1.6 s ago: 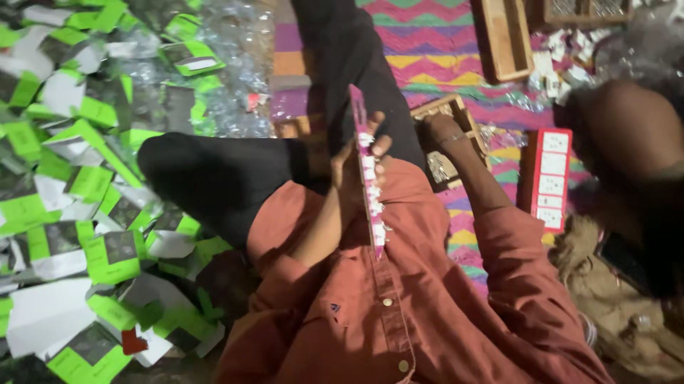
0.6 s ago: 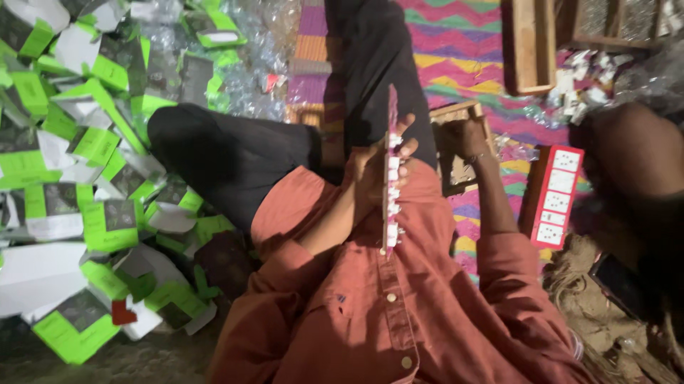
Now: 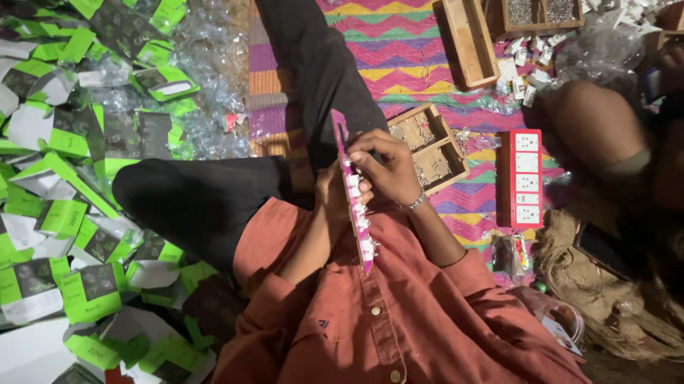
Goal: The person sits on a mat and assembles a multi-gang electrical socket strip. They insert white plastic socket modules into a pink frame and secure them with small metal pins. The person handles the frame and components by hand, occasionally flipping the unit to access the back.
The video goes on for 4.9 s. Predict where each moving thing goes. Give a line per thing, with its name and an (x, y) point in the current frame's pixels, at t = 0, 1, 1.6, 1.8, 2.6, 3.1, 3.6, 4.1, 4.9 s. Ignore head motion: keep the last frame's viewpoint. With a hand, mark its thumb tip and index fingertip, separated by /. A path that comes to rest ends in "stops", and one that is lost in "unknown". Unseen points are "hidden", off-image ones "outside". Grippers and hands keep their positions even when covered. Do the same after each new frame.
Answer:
pink socket strip frame: (353, 192) (346, 196) (355, 196) (352, 195) (362, 195) (365, 194) (370, 190) (378, 188) (377, 171)
left hand: (334, 161)/(356, 151) (329, 169)/(350, 149) (337, 174)/(358, 145) (341, 172)/(359, 147) (344, 173)/(364, 146) (351, 171)/(367, 145) (360, 166)/(374, 144) (367, 162)/(380, 142) (365, 140)/(371, 122)
right hand: (355, 154)/(353, 151) (345, 175)/(344, 164) (356, 164)/(353, 163) (355, 167)/(353, 165) (364, 160)/(364, 165) (367, 160)/(370, 168) (376, 163)/(380, 167) (388, 156)/(391, 161) (381, 126)/(385, 137)

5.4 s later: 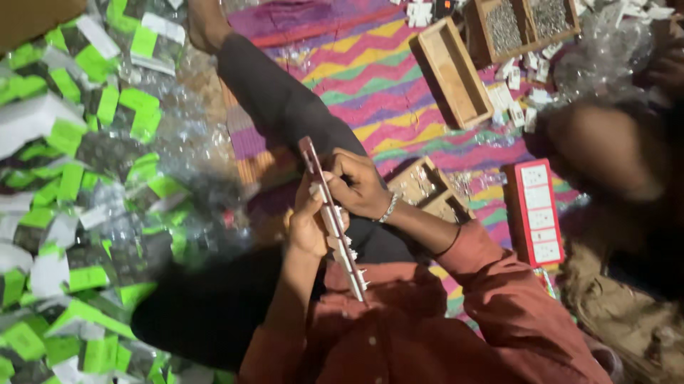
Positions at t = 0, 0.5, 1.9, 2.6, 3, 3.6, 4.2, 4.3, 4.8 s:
pink socket strip frame: (333, 221) (215, 183) (336, 152) (360, 171) (366, 172) (371, 172) (365, 171) stops
white socket module: hidden hidden (392, 105) (383, 145) (386, 150) (394, 151) (391, 148) stops
left hand: (314, 191)/(319, 161) (198, 157)/(188, 149) (355, 136)/(340, 110) (385, 154)/(375, 146) (385, 159)/(370, 145) (398, 163)/(386, 143) (392, 159)/(380, 146) stops
right hand: (323, 173)/(338, 179) outside (395, 95)/(393, 96) (387, 143)/(388, 125) (432, 130)/(434, 131) (444, 135)/(443, 132) (399, 147)/(399, 141) (394, 146)/(394, 141) (389, 145)/(390, 138)

